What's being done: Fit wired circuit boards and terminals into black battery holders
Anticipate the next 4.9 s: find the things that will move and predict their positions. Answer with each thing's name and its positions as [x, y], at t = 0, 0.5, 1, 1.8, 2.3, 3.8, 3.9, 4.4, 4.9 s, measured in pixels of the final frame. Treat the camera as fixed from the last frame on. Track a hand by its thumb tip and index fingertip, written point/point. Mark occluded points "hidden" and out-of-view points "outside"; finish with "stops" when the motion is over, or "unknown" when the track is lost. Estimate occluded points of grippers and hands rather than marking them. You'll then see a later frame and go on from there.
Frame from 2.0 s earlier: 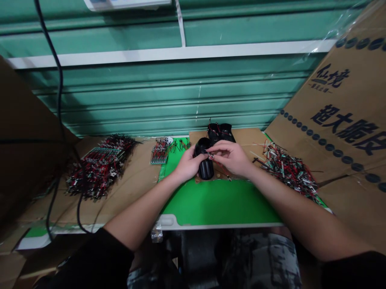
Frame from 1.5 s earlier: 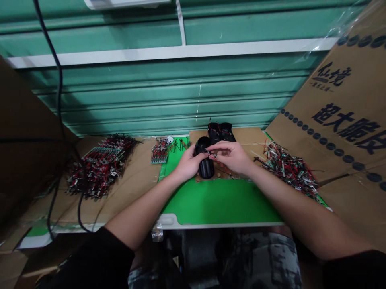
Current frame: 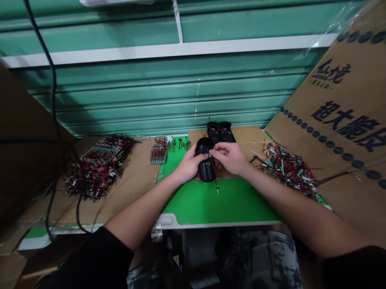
black battery holder: [205, 161] [205, 161] [198, 153] [206, 162] [209, 167] [209, 165] [209, 165] [211, 166] [207, 162]
small circuit board with red and black wires: [210, 154] [210, 155] [200, 146] [209, 151] [211, 153] [210, 153] [210, 153] [212, 152] [208, 154]
left hand: [210, 156]/[208, 148] [209, 156]/[208, 146] [200, 146]/[198, 146] [212, 160]/[210, 151] [209, 155]/[214, 154] [210, 153]/[213, 148] [210, 152]/[212, 148] [211, 154]/[213, 150] [207, 152]/[206, 149]
right hand: [206, 153]/[212, 155] [206, 155]/[211, 154] [212, 160]/[206, 148] [210, 147]/[213, 145] [210, 149]/[210, 150] [211, 150]/[208, 150] [212, 149]/[208, 150] [214, 147]/[209, 149] [211, 152]/[207, 151]

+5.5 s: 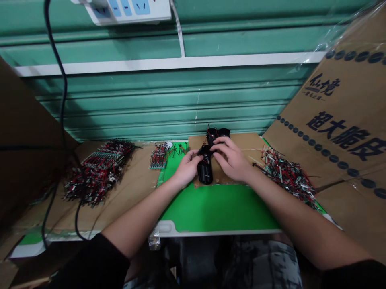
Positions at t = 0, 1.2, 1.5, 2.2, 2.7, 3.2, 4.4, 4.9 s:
black battery holder: [205, 165] [203, 162] [202, 162] [201, 162] [199, 162] [199, 165] [198, 165] [196, 158]
black battery holder: [224, 134] [230, 148] [229, 148] [226, 148] [206, 157] [204, 159] [203, 159] [199, 160]
black battery holder: [212, 136] [212, 136] [212, 136] [212, 136] [212, 136] [212, 136] [218, 146] [200, 155]
left hand: [205, 156]/[203, 154] [202, 154]/[200, 154] [202, 158]/[202, 154] [202, 157]/[199, 155] [201, 149]/[205, 153] [203, 153]/[203, 155] stops
right hand: [217, 155]/[210, 150] [224, 158]/[227, 148] [223, 160]/[226, 149] [221, 161]/[226, 149] [204, 179]/[204, 157] [214, 152]/[214, 145] [212, 159]/[217, 147] [208, 177]/[204, 155]

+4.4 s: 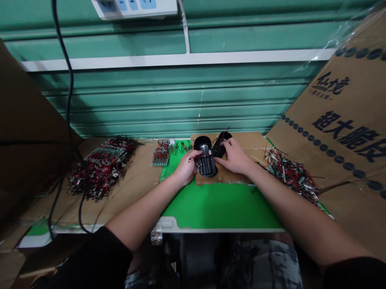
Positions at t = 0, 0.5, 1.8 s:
black battery holder: [221, 144] [207, 152] [207, 159]
left hand: [203, 152]/[203, 153] [204, 152]/[203, 154] [214, 154]/[215, 156]
right hand: [214, 157]/[219, 146] [210, 175]/[207, 153] [207, 160]/[207, 148]

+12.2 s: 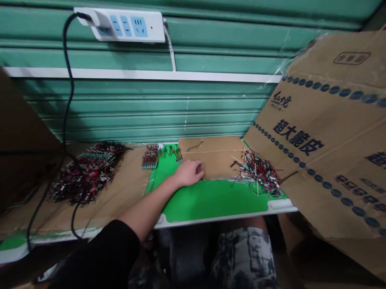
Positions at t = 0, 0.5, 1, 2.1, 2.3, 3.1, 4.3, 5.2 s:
black battery holder: hidden hidden hidden [207, 148] [200, 152] [198, 157] [197, 175] [198, 175]
black battery holder: hidden hidden hidden hidden hidden [203, 160] [211, 150] [206, 150]
left hand: [202, 172]/[202, 173] [201, 172]/[202, 173] [201, 172]/[202, 173] [197, 155]/[198, 159] [192, 146]/[197, 151] [194, 147]/[197, 152] [195, 159]/[195, 160] [190, 146]/[188, 146]

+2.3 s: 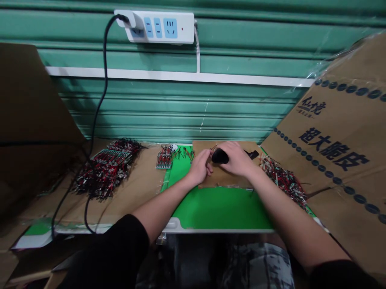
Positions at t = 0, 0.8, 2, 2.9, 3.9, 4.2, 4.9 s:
black battery holder: [220, 157] [219, 162] [215, 180] stops
black battery holder: hidden [224, 165] [229, 155] [225, 155] [220, 152] stops
small circuit board with red and black wires: [210, 149] [210, 149] [210, 149] [206, 146] [218, 151] [217, 153] [222, 153]
left hand: [210, 149]/[214, 155] [213, 151]/[214, 155] [211, 163]/[211, 164] [207, 149]/[205, 148] [219, 155]/[217, 155] [217, 154]/[214, 155] [209, 155]/[209, 157]
right hand: [220, 161]/[216, 154] [211, 174]/[212, 156] [233, 161]/[222, 155] [218, 156]/[216, 154] [216, 159]/[213, 160] [215, 159]/[214, 160] [220, 152]/[219, 155]

